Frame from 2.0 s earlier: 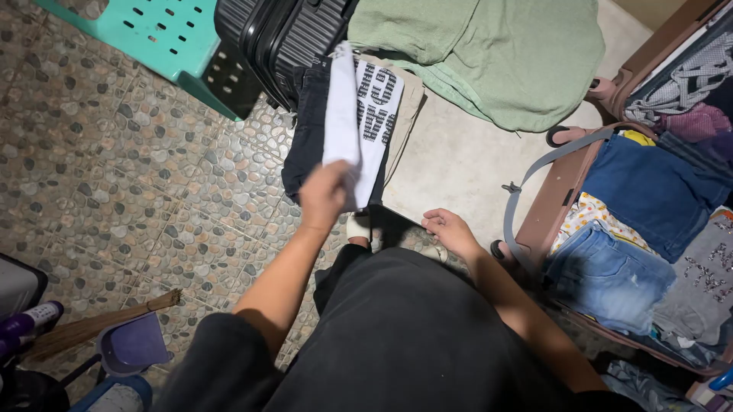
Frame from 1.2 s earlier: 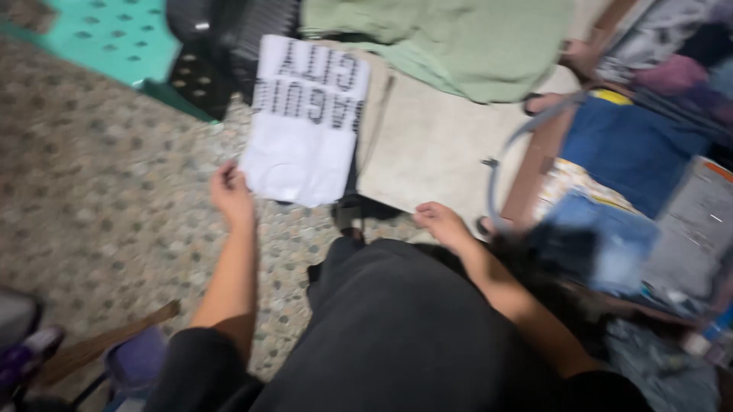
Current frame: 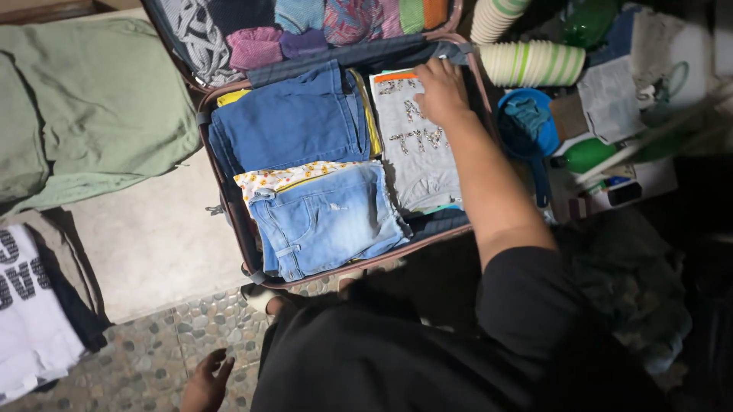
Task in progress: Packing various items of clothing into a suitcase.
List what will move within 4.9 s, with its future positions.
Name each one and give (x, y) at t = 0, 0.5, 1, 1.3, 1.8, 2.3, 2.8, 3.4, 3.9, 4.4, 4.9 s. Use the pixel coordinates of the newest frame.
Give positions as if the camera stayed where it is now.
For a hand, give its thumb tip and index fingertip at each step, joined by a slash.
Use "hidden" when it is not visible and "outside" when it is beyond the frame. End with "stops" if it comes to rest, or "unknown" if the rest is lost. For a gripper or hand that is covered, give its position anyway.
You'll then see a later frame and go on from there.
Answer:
grey T-shirt with orange stripe: (415, 143) (443, 148) (304, 203) (128, 271) (42, 401) outside (7, 329) outside stops
olive green T-shirt: hidden (406, 129) (406, 129) (406, 129) (406, 129) (406, 129) (406, 129) (406, 129) (406, 129) (425, 164) (244, 311)
left hand: (232, 357)/(223, 348) (233, 318)/(231, 312) (285, 269)/(285, 254) (183, 286)/(154, 263) outside/(76, 408) (20, 399)/(29, 398) (20, 377)/outside unknown
right hand: (415, 97)/(415, 72) (474, 100)/(473, 89) unknown

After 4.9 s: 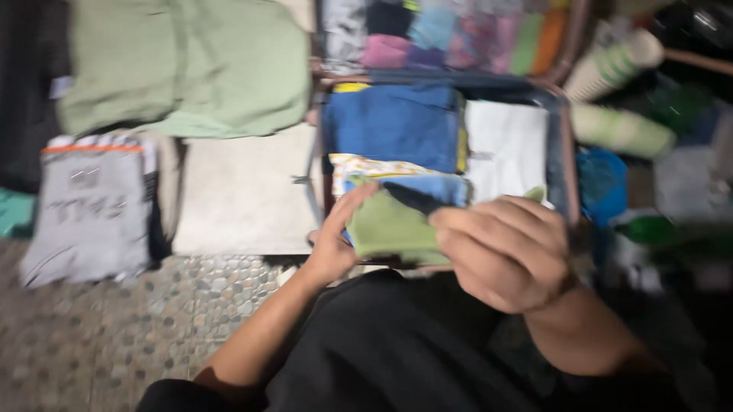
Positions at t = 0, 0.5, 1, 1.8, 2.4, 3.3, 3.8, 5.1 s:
olive green T-shirt: (401, 227) (201, 238) (119, 212) (101, 220) stops
white T-shirt with small print: (506, 149) (506, 149) (506, 149) (506, 149) (506, 149) (527, 182) (581, 154) (131, 205)
grey 1987 T-shirt: hidden hidden hidden hidden hidden (504, 144) (504, 170) (504, 170)
left hand: (383, 251)/(370, 192) (166, 297)/(156, 289) (66, 264)/(39, 267) (170, 226)/(139, 199) (201, 266)/(169, 248) (279, 219)/(279, 207) (355, 236)/(344, 191) (110, 254)/(45, 249)
right hand: (441, 231)/(443, 230) (136, 196)/(137, 179) (116, 174)/(109, 146) (417, 186)/(415, 174) (498, 128)/(504, 101) (581, 135)/(577, 129) (653, 170)/(670, 166) (152, 189)/(136, 163)

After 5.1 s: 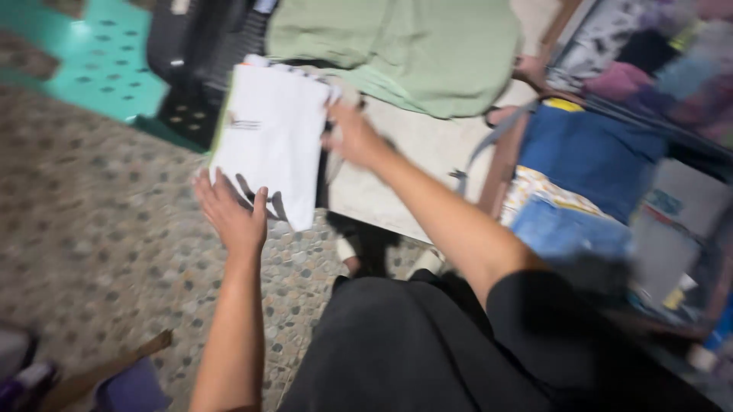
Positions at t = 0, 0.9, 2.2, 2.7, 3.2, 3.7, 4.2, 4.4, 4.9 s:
olive green T-shirt: (222, 120) (222, 120) (222, 120) (222, 120) (222, 120) (222, 120) (222, 120) (201, 78) (194, 87)
white T-shirt with small print: (273, 143) (247, 122) (247, 122) (247, 122) (247, 122) (247, 122) (247, 122) (283, 198) (286, 203)
grey 1987 T-shirt: (676, 235) (676, 235) (708, 299) (619, 347) (355, 262) (217, 198) (243, 130) (249, 128) (241, 135)
left hand: (264, 193)/(213, 170) (406, 182)/(401, 152) (589, 293)/(618, 267) (628, 351)/(636, 322) (311, 271)/(319, 270) (153, 177)/(150, 184) (230, 119)/(191, 98) (220, 124)/(190, 115) (216, 135)/(210, 125)
right hand: (323, 144)/(321, 113) (671, 263)/(691, 261) outside outside (431, 284)/(418, 270) (261, 187)/(259, 174) (295, 130)/(314, 121) (271, 149)/(301, 137) (249, 143)/(280, 134)

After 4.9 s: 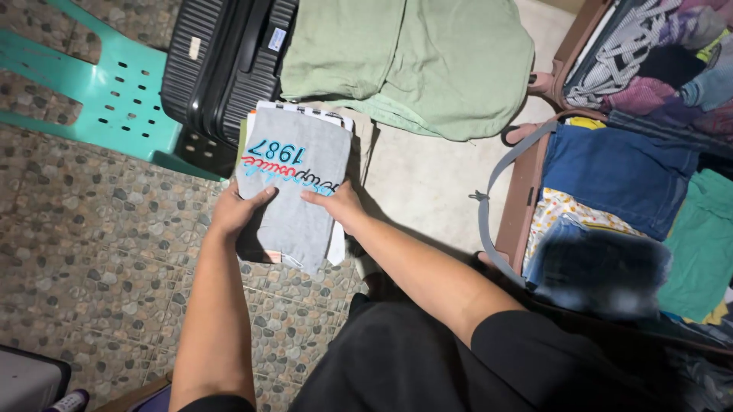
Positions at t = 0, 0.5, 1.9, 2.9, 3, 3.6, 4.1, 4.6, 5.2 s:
white T-shirt with large black lettering: (321, 113) (197, 178) (204, 358) (237, 301) (239, 301) (240, 299) hidden hidden hidden
grey T-shirt with orange stripe: hidden (177, 170) hidden hidden hidden (322, 331) (383, 121) outside outside
olive green T-shirt: (243, 137) (167, 179) hidden (300, 351) (306, 348) (276, 346) (427, 180) outside outside
white T-shirt with small print: (336, 243) (158, 191) (312, 338) (307, 356) (306, 354) (290, 355) (372, 195) (396, 15) (398, 94)
grey 1987 T-shirt: (291, 183) (193, 222) hidden hidden hidden hidden (337, 226) (308, 27) (361, 26)
black denim shorts: hidden (227, 169) (239, 268) (363, 159) (364, 164) (346, 184) stops
left hand: (273, 191)/(264, 179) (212, 206)/(220, 189) (236, 288)/(224, 272) (236, 321)/(215, 309) (237, 319)/(216, 306) (265, 287)/(245, 274) (329, 109)/(317, 69) outside (362, 35)/outside
right hand: (303, 195)/(328, 180) (251, 260)/(261, 213) (272, 332)/(272, 313) (390, 179)/(393, 165) (387, 193)/(393, 175) (380, 237)/(384, 215) (415, 199)/(381, 204) (402, 72)/(365, 75) (393, 102)/(402, 101)

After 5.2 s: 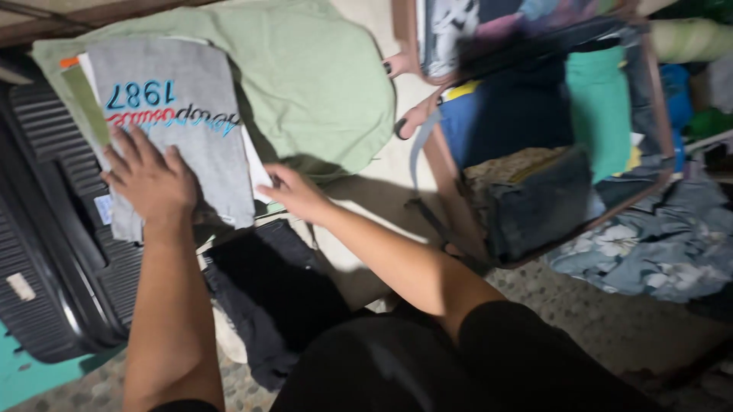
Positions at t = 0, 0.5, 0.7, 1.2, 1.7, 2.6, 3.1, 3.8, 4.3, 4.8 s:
grey 1987 T-shirt: (172, 126) (155, 117) stops
mint green drawstring shorts: (598, 109) (598, 109) (598, 109) (598, 109) (622, 123) outside (613, 128) (667, 136) (499, 275) (385, 267)
left hand: (175, 151)/(130, 127) (285, 188)/(248, 167) (411, 219)/(394, 199) (559, 238)/(546, 212) (555, 236)/(535, 209) (571, 237)/(565, 212) (626, 231)/(641, 207) (600, 264)/(599, 248) (490, 312)/(462, 292) (374, 281)/(325, 285)
right hand: (258, 184)/(266, 168) (449, 213)/(439, 194) (553, 175)/(550, 162) (624, 147)/(644, 132) (622, 131)/(624, 122) outside (641, 126)/(643, 117) (689, 131)/(688, 109) (620, 329)/(600, 295) (445, 273)/(441, 232)

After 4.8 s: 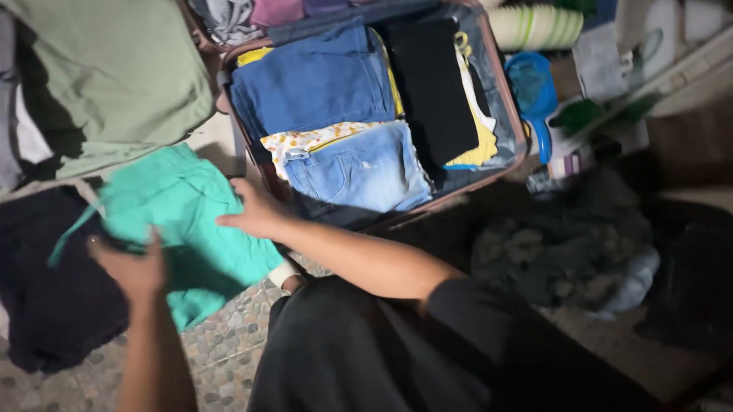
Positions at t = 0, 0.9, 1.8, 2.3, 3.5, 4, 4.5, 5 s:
mint green drawstring shorts: (192, 229) (188, 213) stops
plain black folded shorts: (429, 92) (429, 92) (429, 92) (426, 95) (214, 279) (193, 225) (185, 206) (185, 206)
left hand: (158, 236)/(95, 236) (244, 256)/(213, 232) (256, 246)/(226, 223) (257, 297)/(236, 281) (232, 302)/(232, 282) (201, 269)/(156, 261) (180, 259)/(147, 244) (223, 253)/(189, 237)
right hand: (216, 222)/(223, 185) (428, 86)/(453, 74) (443, 79)/(460, 51) (410, 55)/(406, 18) (214, 271)/(170, 248) (181, 213)/(153, 174) (391, 167)/(403, 152) (432, 139)/(449, 122)

